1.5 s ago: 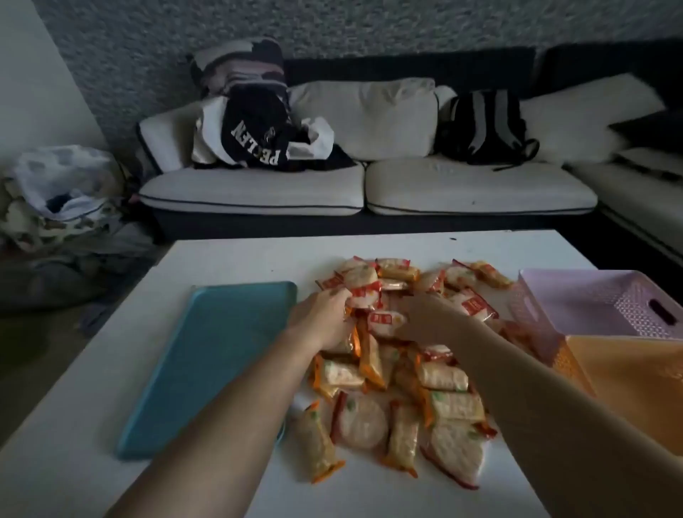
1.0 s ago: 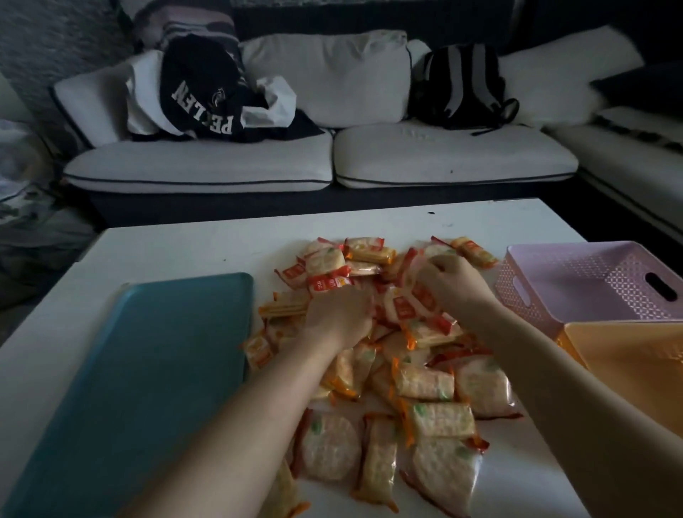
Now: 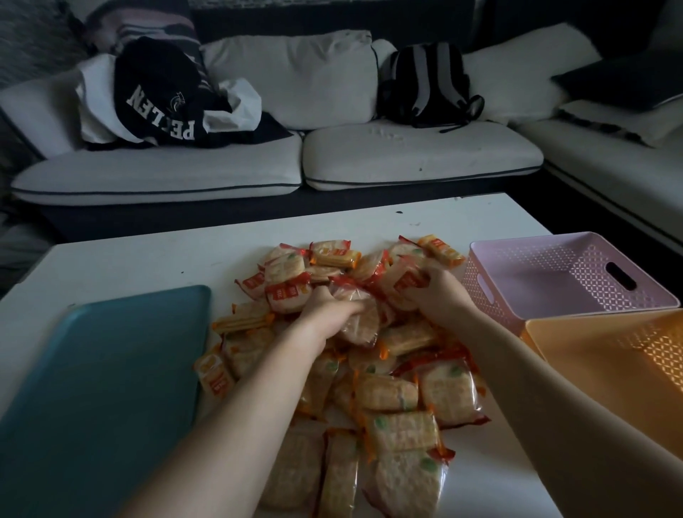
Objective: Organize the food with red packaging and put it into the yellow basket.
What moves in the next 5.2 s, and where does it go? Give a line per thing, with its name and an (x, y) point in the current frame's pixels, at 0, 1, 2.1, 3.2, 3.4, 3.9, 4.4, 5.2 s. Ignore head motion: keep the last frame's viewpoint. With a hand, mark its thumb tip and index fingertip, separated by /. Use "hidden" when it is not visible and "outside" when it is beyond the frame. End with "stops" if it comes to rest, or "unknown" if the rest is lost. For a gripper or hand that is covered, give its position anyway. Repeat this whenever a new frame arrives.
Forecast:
bunch of red-wrapped round rice crackers: (355, 315) (352, 313) (319, 305) (521, 385) (503, 387) (489, 343) (478, 382) (491, 395)
bunch of red-wrapped round rice crackers: (402, 283) (396, 301) (379, 298) outside stops
left hand: (372, 297)/(345, 293) (370, 294)/(354, 299) (325, 277)/(329, 279) (497, 366)/(498, 344) (518, 358)/(493, 335) (466, 307)/(463, 283) (463, 333)/(481, 352) (520, 362)/(495, 349)
right hand: (402, 291)/(406, 284) (399, 293)/(403, 298) (380, 269)/(377, 267) (559, 370)/(550, 351) (527, 376)/(517, 362) (503, 385)/(485, 357) (589, 342)/(570, 355) (539, 309)/(526, 310)

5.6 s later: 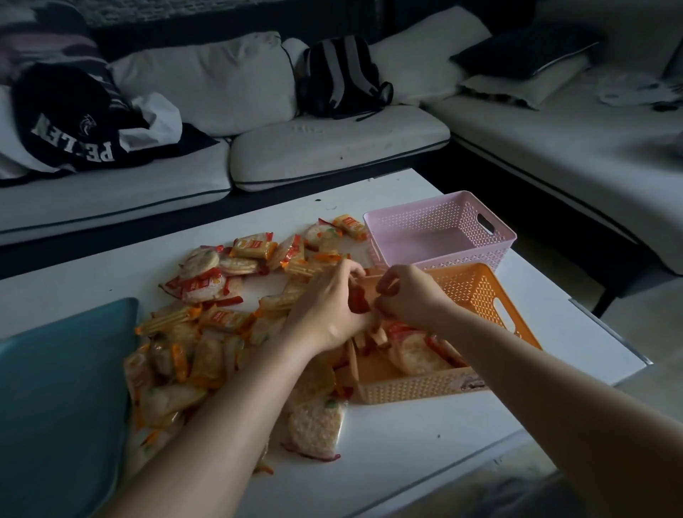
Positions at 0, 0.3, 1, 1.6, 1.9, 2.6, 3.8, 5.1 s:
bunch of red-wrapped round rice crackers: (360, 326) (364, 329) (367, 320) (376, 312) (376, 312) (384, 323) (361, 313) (391, 296)
bunch of red-wrapped round rice crackers: (419, 350) (426, 348) (434, 343) (417, 353) (402, 351) (458, 344) (394, 313) (419, 294)
left hand: (385, 311)/(366, 275) (378, 305)/(372, 302) (378, 321)/(365, 291) (386, 312)/(379, 283) (385, 314)/(377, 284) (399, 324)/(388, 294) (357, 311)/(339, 302) (290, 433)/(290, 429)
right hand: (382, 306)/(378, 292) (404, 340)/(401, 324) (414, 286)/(430, 285) (396, 351)/(396, 318) (392, 361)/(391, 321) (408, 324)/(400, 280) (409, 299)/(403, 307) (297, 348)/(312, 309)

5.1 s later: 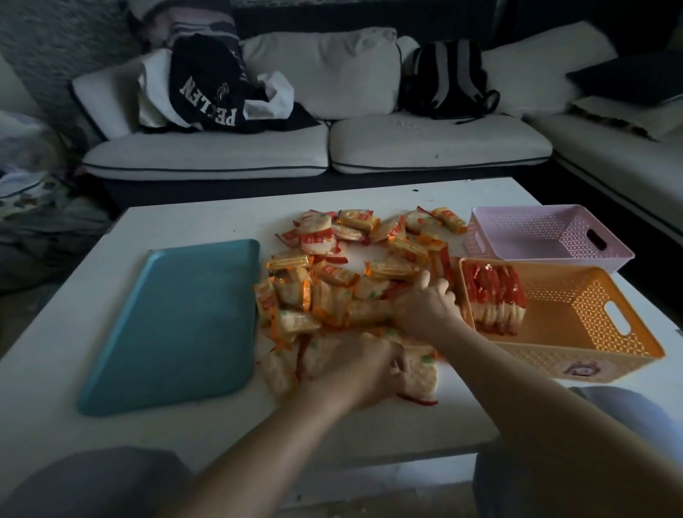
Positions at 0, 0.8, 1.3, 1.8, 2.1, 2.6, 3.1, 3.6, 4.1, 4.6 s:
stack of red-wrapped round rice crackers: (318, 355) (323, 350) (332, 358) (274, 278) (262, 222) (287, 215) (266, 221) (276, 202) (496, 227) (571, 302)
red-wrapped round rice cracker: (417, 377) (371, 279) (355, 322) (316, 270) hidden hidden hidden hidden hidden hidden
handful of red-wrapped rice crackers: (314, 233) (314, 233) (314, 233) (314, 233) (314, 233) (315, 228) (330, 247) (357, 207) (576, 227) (593, 309)
left hand: (407, 368)/(401, 368) (330, 371)/(315, 333) (342, 376)/(318, 335) (301, 292)/(299, 279) (284, 226)/(273, 219) (306, 213)/(293, 220) (282, 218)/(274, 224) (286, 192)/(278, 202) (518, 230)/(485, 228) (559, 242)/(520, 231)
right hand: (403, 309)/(417, 280) (375, 276)/(374, 280) (361, 320)/(366, 319) (322, 268)/(312, 275) (339, 214)/(340, 225) (301, 250)/(323, 210) (322, 255)/(332, 223) (346, 205)/(359, 200) (553, 226)/(567, 223) (593, 251)/(595, 240)

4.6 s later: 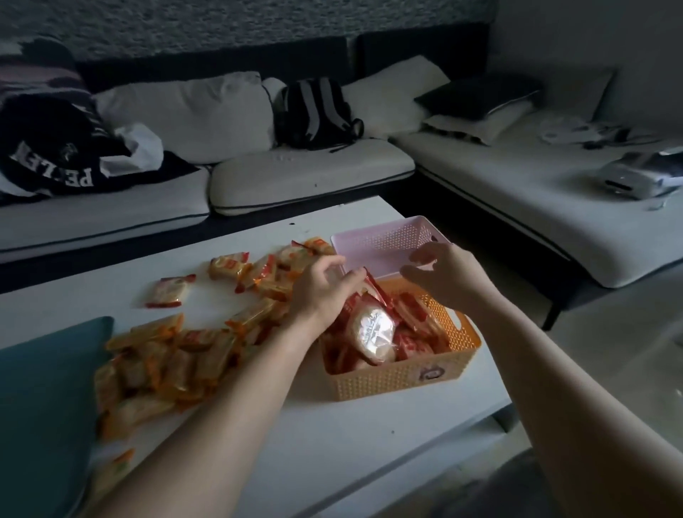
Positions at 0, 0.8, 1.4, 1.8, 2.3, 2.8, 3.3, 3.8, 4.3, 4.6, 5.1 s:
stack of red-wrapped round rice crackers: (370, 326) (370, 326) (287, 305) (315, 327) (333, 328) (336, 346) (340, 364) (338, 355) (338, 355) (337, 352) (352, 364)
handful of red-wrapped rice crackers: (419, 320) (419, 320) (419, 320) (419, 320) (411, 337) (412, 337) (424, 331) (421, 314) (424, 303) (424, 303) (409, 322)
left hand: (369, 266)/(348, 259) (362, 273)/(353, 265) (284, 310)/(282, 296) (317, 314)/(303, 304) (340, 324)/(316, 313) (353, 332)/(336, 340) (371, 322)/(342, 318) (344, 306)/(333, 295) (343, 320)/(343, 293) (343, 316)/(356, 309) (355, 343)/(351, 315)
right hand: (403, 267)/(408, 255) (375, 271)/(369, 257) (344, 338)/(338, 314) (386, 311)/(384, 315) (411, 300)/(408, 297) (414, 297)/(411, 294) (412, 290)/(410, 288) (431, 286)/(439, 273) (357, 323)/(359, 325) (349, 347)/(355, 356) (410, 305)/(406, 285)

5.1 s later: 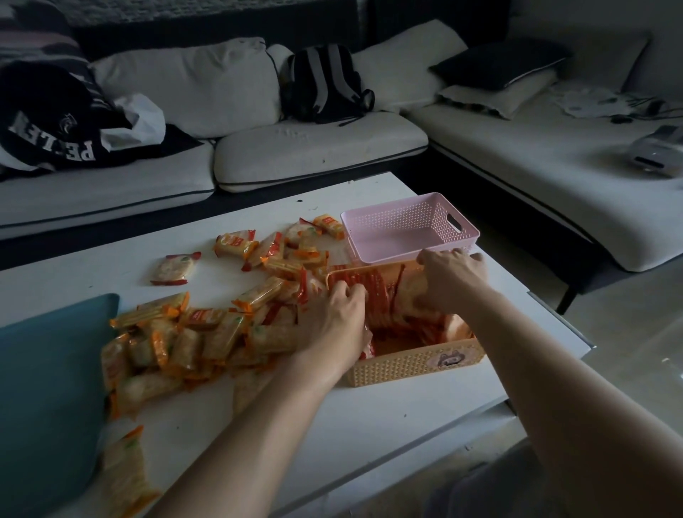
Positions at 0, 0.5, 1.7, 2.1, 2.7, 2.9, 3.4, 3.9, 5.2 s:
stack of red-wrapped round rice crackers: (365, 347) (359, 344) (379, 340) stops
handful of red-wrapped rice crackers: (427, 304) (419, 334) (430, 308) (417, 315) (432, 315) (426, 308) (440, 315) (439, 318) (432, 306)
left hand: (368, 325)/(364, 296) (370, 315)/(355, 298) (370, 304)/(375, 306) (393, 303)/(392, 272) (398, 320)/(388, 305) (398, 310)/(392, 296) (390, 294)/(392, 294) (406, 289)/(399, 275) (404, 264)/(411, 258)
right hand: (426, 286)/(422, 265) (404, 313)/(396, 314) (432, 278)/(431, 275) (422, 316)/(427, 304) (447, 299)/(434, 301) (418, 326)/(434, 316) (432, 295)/(443, 302) (430, 299)/(428, 303) (407, 283)/(403, 294)

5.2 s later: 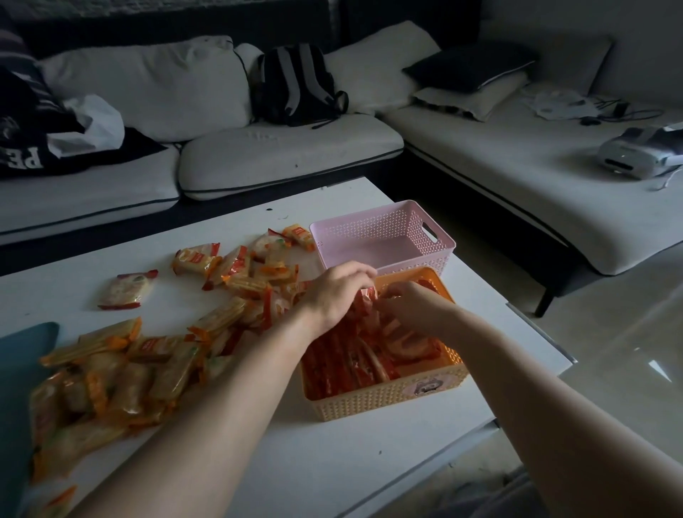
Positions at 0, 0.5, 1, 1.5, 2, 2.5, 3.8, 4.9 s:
handful of red-wrapped rice crackers: (403, 336) (399, 340) (404, 321) (400, 287) (389, 314) (397, 321) (390, 315) (349, 316)
red-wrapped round rice cracker: (275, 310) (275, 310) (275, 310) (275, 310) (275, 310) (275, 310) (275, 310) (230, 339)
left hand: (374, 285)/(382, 276) (369, 315)/(361, 295) (374, 316)/(374, 304) (394, 290)/(379, 278) (371, 304)/(387, 283) (389, 315)/(383, 311) (363, 290)/(365, 294) (168, 403)/(172, 367)
right hand: (379, 303)/(376, 315) (379, 344)/(379, 319) (412, 293)/(405, 300) (405, 249)/(408, 257) (394, 306)/(396, 298) (432, 298)/(433, 302) (408, 293)/(386, 281) (187, 332)/(189, 337)

